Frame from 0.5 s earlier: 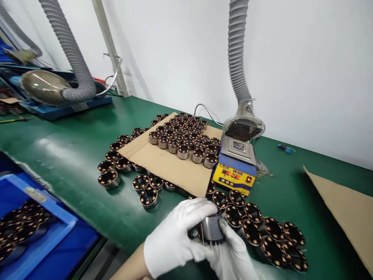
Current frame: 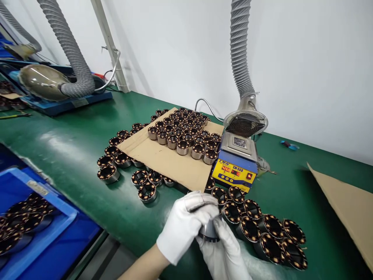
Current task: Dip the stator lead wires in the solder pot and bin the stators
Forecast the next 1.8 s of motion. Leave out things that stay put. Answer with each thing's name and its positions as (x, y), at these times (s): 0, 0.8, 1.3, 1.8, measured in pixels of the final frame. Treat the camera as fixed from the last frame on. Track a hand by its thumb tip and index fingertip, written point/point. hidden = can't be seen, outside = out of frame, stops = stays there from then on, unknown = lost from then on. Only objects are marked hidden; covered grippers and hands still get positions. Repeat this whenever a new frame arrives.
copper-wound ring stator: (210, 226) (218, 239) (211, 234) (219, 236)
left hand: (213, 212)/(216, 204) (209, 202)/(206, 190) (217, 197)/(218, 190) (219, 212)/(217, 204)
right hand: (219, 219)/(212, 209) (232, 225)/(203, 224) (202, 230)/(221, 217) (205, 231)/(228, 220)

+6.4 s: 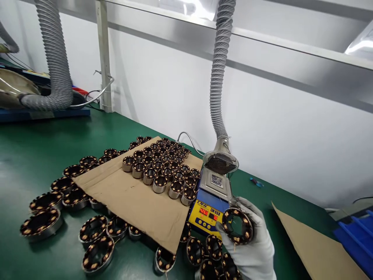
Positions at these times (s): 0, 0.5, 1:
copper-wound ring stator: (237, 226) (242, 235) (227, 245)
right hand: (222, 221)/(237, 206) (222, 229)/(239, 214) (223, 242)/(229, 222)

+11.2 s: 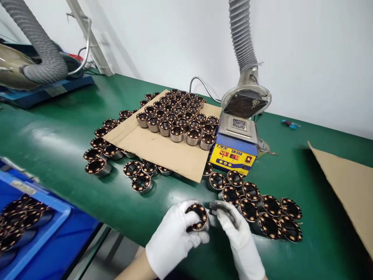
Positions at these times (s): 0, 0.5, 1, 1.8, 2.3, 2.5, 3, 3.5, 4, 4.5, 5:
copper-wound ring stator: (196, 218) (207, 217) (214, 253) (223, 229) (224, 228) (226, 220) (220, 230) (213, 235) (215, 229) (225, 231) (222, 231)
left hand: (202, 232)/(203, 229) (202, 227)/(209, 208) (219, 268)/(219, 243) (203, 196)/(212, 201) (208, 189)/(213, 192) (218, 251)/(220, 193) (220, 221)/(221, 199) (216, 211)/(219, 203) (202, 186)/(204, 179) (204, 195)/(203, 183) (219, 208)/(211, 191)
right hand: (215, 211)/(212, 204) (217, 211)/(211, 201) (260, 212)/(258, 222) (238, 224)/(218, 212) (241, 215)/(215, 212) (244, 207)/(216, 205) (235, 214)/(206, 220) unknown

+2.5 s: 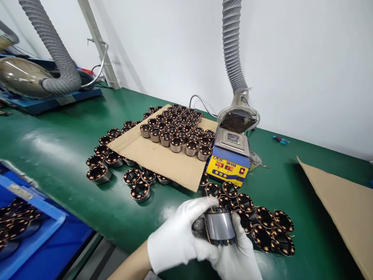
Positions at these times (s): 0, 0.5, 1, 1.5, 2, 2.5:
copper-wound ring stator: (220, 226) (214, 234) (206, 239) (210, 235) (219, 238) (215, 237)
left hand: (212, 258)/(214, 201) (213, 226)/(215, 206) (210, 216)/(213, 208) (198, 190)/(200, 186) (199, 200)/(199, 189) (213, 213)/(206, 198)
right hand: (236, 214)/(211, 212) (226, 219)/(201, 225) unknown

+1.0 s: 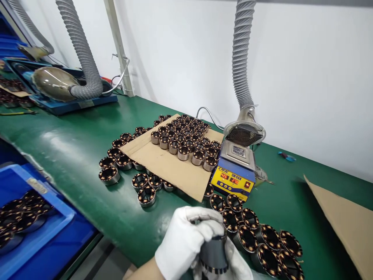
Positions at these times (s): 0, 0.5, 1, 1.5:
copper-wound ring stator: (213, 249) (215, 247) (224, 252) (221, 249)
left hand: (217, 226)/(220, 219) (208, 198)/(208, 195) (208, 209)/(207, 198) (220, 224)/(213, 208)

